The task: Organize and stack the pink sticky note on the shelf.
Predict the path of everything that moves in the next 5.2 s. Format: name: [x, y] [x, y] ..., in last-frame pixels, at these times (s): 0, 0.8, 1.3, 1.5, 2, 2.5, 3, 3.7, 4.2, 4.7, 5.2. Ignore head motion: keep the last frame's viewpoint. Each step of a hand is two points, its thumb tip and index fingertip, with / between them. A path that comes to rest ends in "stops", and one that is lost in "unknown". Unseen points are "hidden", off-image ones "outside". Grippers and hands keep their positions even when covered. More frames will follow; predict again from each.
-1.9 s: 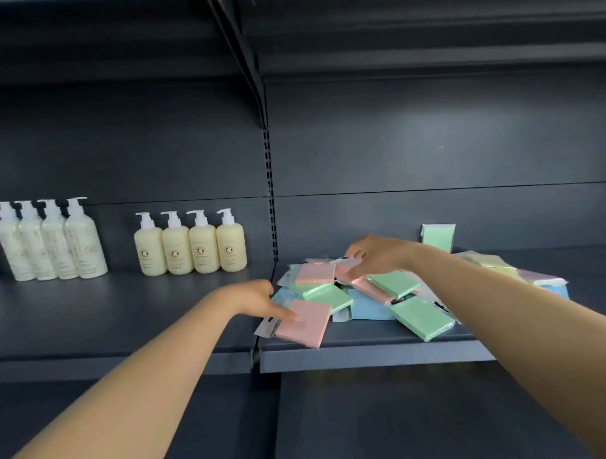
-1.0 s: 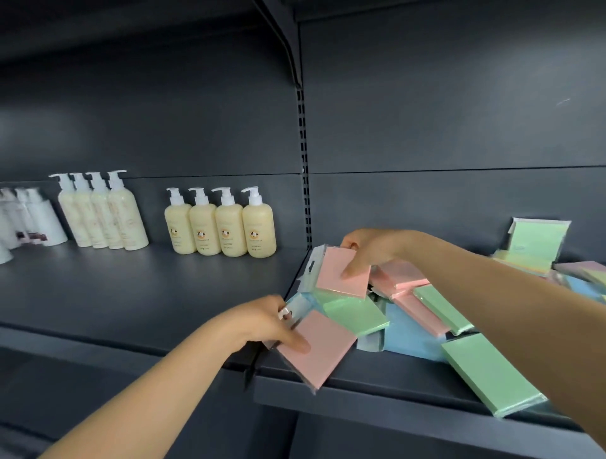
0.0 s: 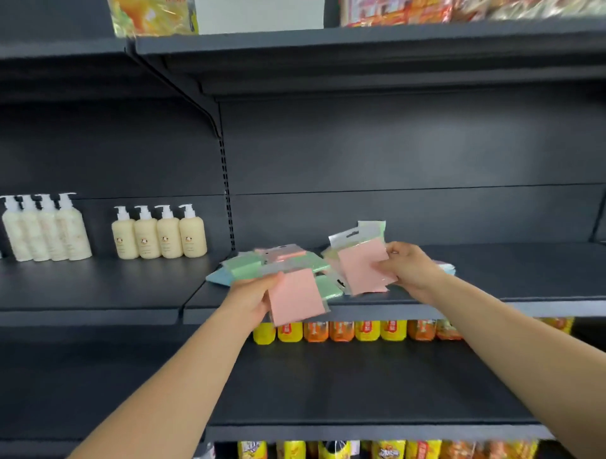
pink sticky note pack: [294, 296] [440, 280] [501, 260] [507, 252] [518, 244] [525, 247] [543, 248] [577, 256] [582, 253] [586, 250] [586, 250]
pink sticky note pack: [365, 265] [537, 265] outside [604, 245] [605, 239] [597, 243] [595, 246] hidden hidden hidden hidden
left hand: [284, 277]/[282, 267] [443, 284]/[430, 273] [518, 257]/[505, 249] [522, 249]/[512, 243] [527, 239]/[520, 234] [536, 242]/[527, 238] [552, 241]/[553, 236] [584, 244]/[577, 243] [526, 236]/[508, 226] [411, 247]/[397, 234] [290, 254]/[279, 242]
right hand: [371, 264]/[370, 258] [536, 264]/[530, 258] [604, 248]/[597, 244] [604, 247]/[594, 244] outside/[600, 239] [597, 246]/[595, 244] [592, 237]/[592, 241] [596, 247]/[598, 246] [550, 238]/[543, 226] [451, 246]/[446, 233] [334, 247]/[333, 234]

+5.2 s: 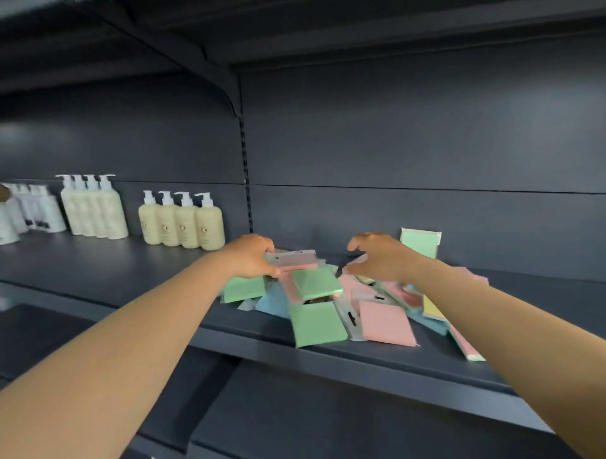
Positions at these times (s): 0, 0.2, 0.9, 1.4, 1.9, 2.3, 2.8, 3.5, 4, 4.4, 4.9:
green sticky note pack: [243, 269] [243, 269] [235, 265] [230, 262] [257, 239] [355, 248] [473, 294] outside outside outside outside
pink sticky note pack: [295, 264] [295, 264] [291, 260] [285, 255] [328, 245] [447, 264] [600, 312] outside outside outside outside
left hand: [281, 270]/[275, 250] [254, 258]/[250, 240] [242, 269]/[229, 260] [231, 266]/[230, 257] [266, 244]/[264, 241] [353, 249]/[350, 246] [441, 283]/[442, 275] outside outside outside outside
right hand: [343, 267]/[348, 248] [310, 255]/[317, 242] [289, 260]/[306, 250] [290, 254]/[296, 251] [336, 247]/[341, 243] [456, 264]/[457, 258] outside outside outside outside outside

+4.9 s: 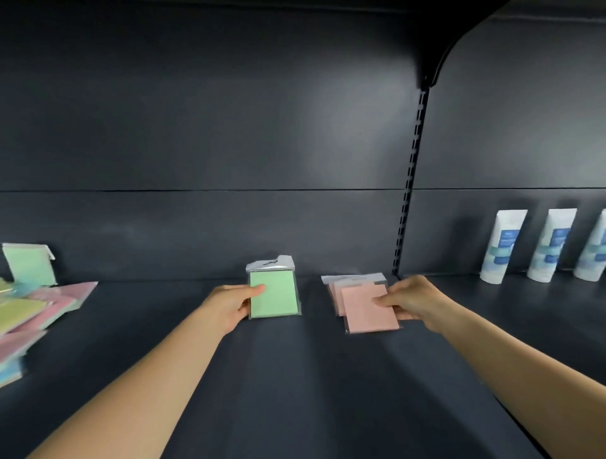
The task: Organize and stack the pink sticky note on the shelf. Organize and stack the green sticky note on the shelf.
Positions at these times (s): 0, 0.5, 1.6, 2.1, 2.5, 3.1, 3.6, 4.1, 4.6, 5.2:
green sticky note pack: [274, 292] [282, 299] [257, 299] stops
green sticky note pack: hidden hidden hidden outside outside outside outside outside outside [190, 304]
green sticky note pack: outside outside outside outside outside outside outside outside [101, 378] [284, 317]
left hand: [266, 290]/[265, 288] [270, 289]/[247, 292] outside outside outside outside outside outside outside/[6, 327] [181, 311]/[182, 296]
right hand: [376, 305]/[381, 305] [347, 283]/[360, 263] outside outside outside outside outside outside [122, 361]/[120, 349] [295, 308]/[302, 295]

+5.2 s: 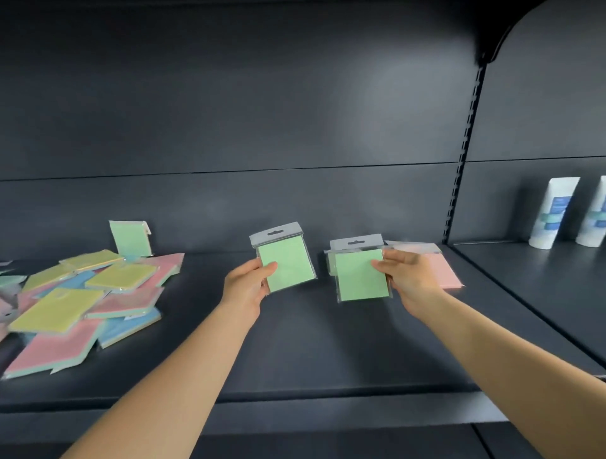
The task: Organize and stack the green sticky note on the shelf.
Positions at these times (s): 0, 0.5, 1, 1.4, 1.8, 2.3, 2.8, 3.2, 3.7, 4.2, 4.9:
green sticky note pack: [286, 262] [307, 260] [343, 264] [354, 275] stops
green sticky note pack: [361, 274] [354, 268] [374, 276] hidden hidden hidden hidden hidden hidden hidden hidden
pink sticky note pack: outside outside outside outside outside outside outside outside outside outside [1, 271]
left hand: [277, 268]/[276, 257] [296, 262]/[297, 252] [332, 266]/[333, 258] [342, 274]/[342, 273] [303, 260]/[287, 250] outside outside outside outside outside outside
right hand: [372, 265]/[375, 256] [363, 257]/[364, 253] [357, 253]/[359, 249] [370, 273]/[377, 276] [344, 256]/[355, 233] [14, 304]/[61, 261] outside outside outside outside [3, 275]/[13, 262]

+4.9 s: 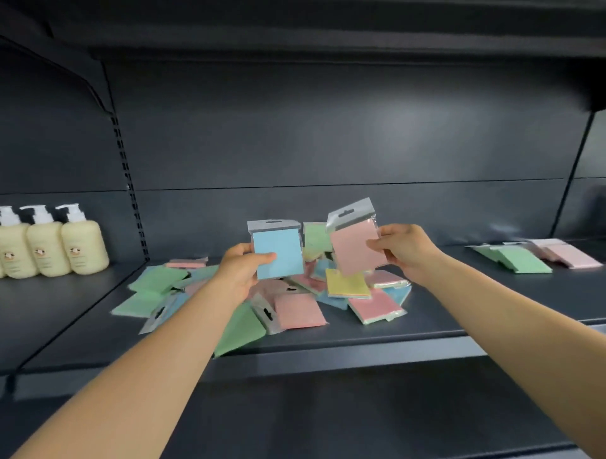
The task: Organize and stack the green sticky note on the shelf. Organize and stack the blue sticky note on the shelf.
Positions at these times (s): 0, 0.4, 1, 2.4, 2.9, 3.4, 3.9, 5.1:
blue sticky note pack: [277, 253] [351, 249] [461, 234] [473, 257] stops
pink sticky note pack: [358, 246] [442, 246] [551, 225] [585, 257] [581, 259] [588, 251] stops
left hand: [275, 258]/[268, 248] [347, 253]/[340, 243] [458, 238]/[451, 230] [469, 260]/[461, 255] [466, 260]/[455, 258] [447, 252]/[423, 240] [288, 277]/[265, 259] [154, 282]/[143, 282]
right hand: [367, 247]/[368, 239] [447, 248]/[453, 240] [548, 227]/[551, 220] [586, 256]/[582, 251] [586, 255]/[582, 249] [523, 246]/[512, 228] [383, 271]/[376, 242] [182, 260]/[206, 257]

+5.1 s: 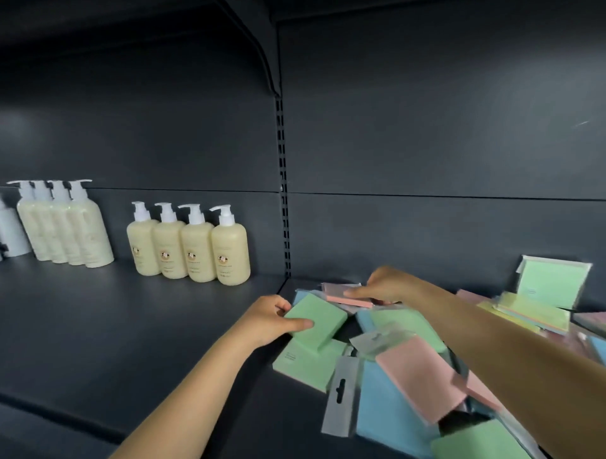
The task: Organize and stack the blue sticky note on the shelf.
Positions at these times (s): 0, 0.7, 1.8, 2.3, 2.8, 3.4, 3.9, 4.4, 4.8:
green sticky note pack: [315, 321] [296, 301] outside outside outside outside outside stops
pink sticky note pack: [347, 295] [360, 266] hidden hidden hidden outside outside hidden hidden
left hand: [314, 322]/[295, 314] [286, 305]/[288, 295] outside outside outside outside outside outside outside
right hand: [342, 292]/[377, 295] [372, 273]/[374, 259] unknown

